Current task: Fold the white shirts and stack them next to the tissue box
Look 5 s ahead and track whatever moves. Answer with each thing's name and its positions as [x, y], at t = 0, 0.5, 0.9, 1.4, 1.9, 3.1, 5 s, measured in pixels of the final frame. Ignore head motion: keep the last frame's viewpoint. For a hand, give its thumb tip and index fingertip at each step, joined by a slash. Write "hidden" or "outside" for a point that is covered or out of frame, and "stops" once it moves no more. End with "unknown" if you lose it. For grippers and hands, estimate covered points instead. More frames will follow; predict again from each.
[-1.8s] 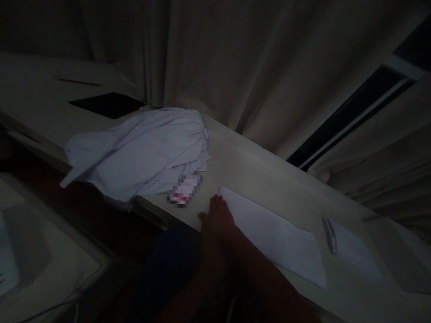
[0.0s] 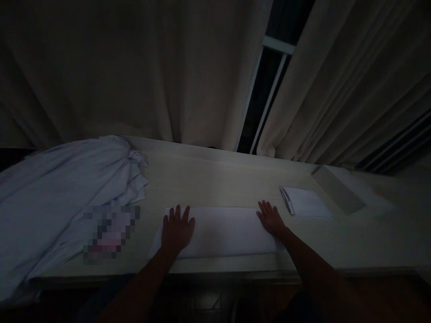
left hand: [194, 220]/[188, 207] [250, 251]/[254, 231] unknown
right hand: [259, 213]/[260, 203] [234, 240]/[239, 220] [237, 237]/[239, 223] [267, 231]/[268, 218] [274, 253]/[278, 237] [231, 233]/[232, 218] [292, 217]/[292, 225]

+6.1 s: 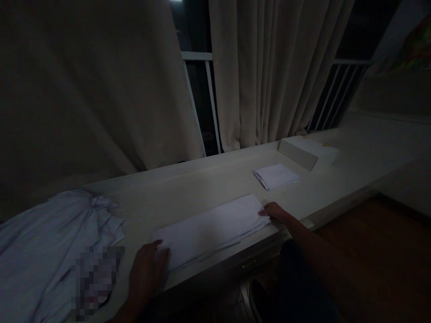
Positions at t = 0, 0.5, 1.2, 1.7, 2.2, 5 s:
white shirt: [212, 231] [208, 232] [206, 235] [208, 238] [207, 240] [207, 237]
left hand: [171, 251]/[167, 246] [216, 266]/[219, 251] [226, 239]/[224, 222] [230, 241]/[225, 226] [223, 232]/[216, 217] unknown
right hand: [260, 214]/[264, 214] [260, 214]/[265, 213] [260, 214]/[264, 213] [258, 209]/[264, 213] [259, 212]/[262, 215] [239, 238]/[235, 223]

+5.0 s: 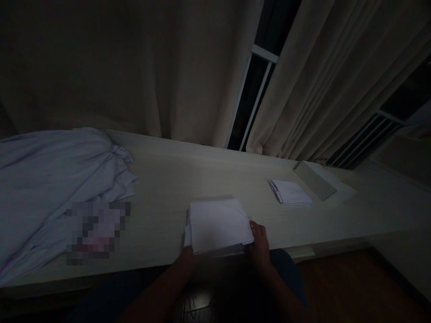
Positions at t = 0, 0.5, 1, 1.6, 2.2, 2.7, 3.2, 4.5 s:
white shirt: [218, 224] [215, 223] [218, 224] [222, 227] [223, 224] [223, 224] [228, 221] [228, 224]
right hand: [250, 238]/[250, 221] [251, 239]/[249, 223] [251, 235]/[251, 223] [238, 254]/[236, 230] [217, 234]/[213, 231] [245, 249]/[245, 228] [260, 237]/[258, 222] [242, 200]/[244, 205]

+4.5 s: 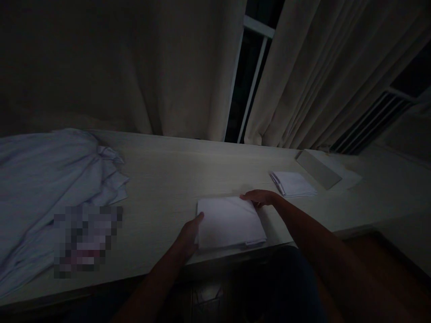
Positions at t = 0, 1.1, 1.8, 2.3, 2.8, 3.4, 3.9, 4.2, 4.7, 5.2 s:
left hand: [206, 214]/[211, 220] [206, 220]/[207, 228] [202, 206]/[199, 209] [205, 212]/[199, 213] [221, 217]/[220, 204] [222, 224]/[214, 202] [223, 224]/[214, 202] [222, 223]/[214, 202] [221, 222]/[213, 202] [223, 241]/[222, 215]
right hand: [242, 196]/[245, 201] [236, 215]/[241, 202] [236, 215]/[241, 202] [219, 218]/[225, 203] [214, 222]/[218, 205] [247, 193]/[248, 197] [234, 205]/[238, 196] [227, 220]/[233, 206] stops

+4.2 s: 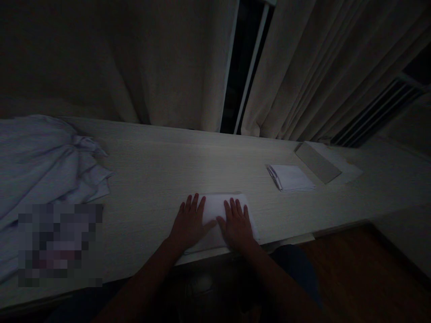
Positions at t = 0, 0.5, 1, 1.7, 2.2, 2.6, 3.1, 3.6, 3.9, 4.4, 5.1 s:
white shirt: [217, 223] [217, 223] [217, 223] [217, 223] [217, 223] [217, 221] [218, 222] [219, 225] [218, 213] [212, 209] [222, 216]
left hand: [214, 221]/[206, 198] [213, 220]/[204, 199] [214, 240]/[213, 213] [215, 239]/[213, 210] [216, 240]/[212, 211] [212, 227]/[208, 207] [198, 206]/[191, 197] [199, 209]/[201, 197] [198, 203]/[194, 198] [176, 235]/[189, 227] [188, 245]/[194, 232]
right hand: [219, 219]/[226, 202] [220, 219]/[226, 202] [220, 220]/[226, 203] [179, 211]/[181, 198] [210, 217]/[212, 199] [238, 198]/[241, 188] [239, 203]/[242, 199] [248, 204]/[252, 195] [249, 192]/[251, 184] [253, 225]/[245, 215] [248, 227]/[249, 216]

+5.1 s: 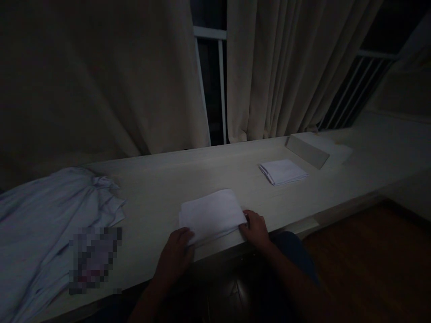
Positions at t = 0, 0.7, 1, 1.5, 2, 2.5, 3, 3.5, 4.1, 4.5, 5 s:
left hand: [190, 247]/[194, 235] [184, 257]/[190, 251] [190, 261]/[193, 255] [187, 251]/[190, 248] [195, 261]/[199, 258] [195, 257]/[196, 254] [190, 250]/[193, 248] [198, 232]/[195, 230] [213, 223]/[208, 209] stops
right hand: [242, 224]/[243, 214] [244, 224]/[244, 217] [244, 222]/[244, 217] [247, 225]/[244, 218] [248, 220]/[248, 214] [248, 221]/[248, 214] [249, 225]/[246, 217] [256, 219]/[252, 214] [251, 225]/[250, 214] [255, 220]/[254, 213] [225, 221]/[233, 205]

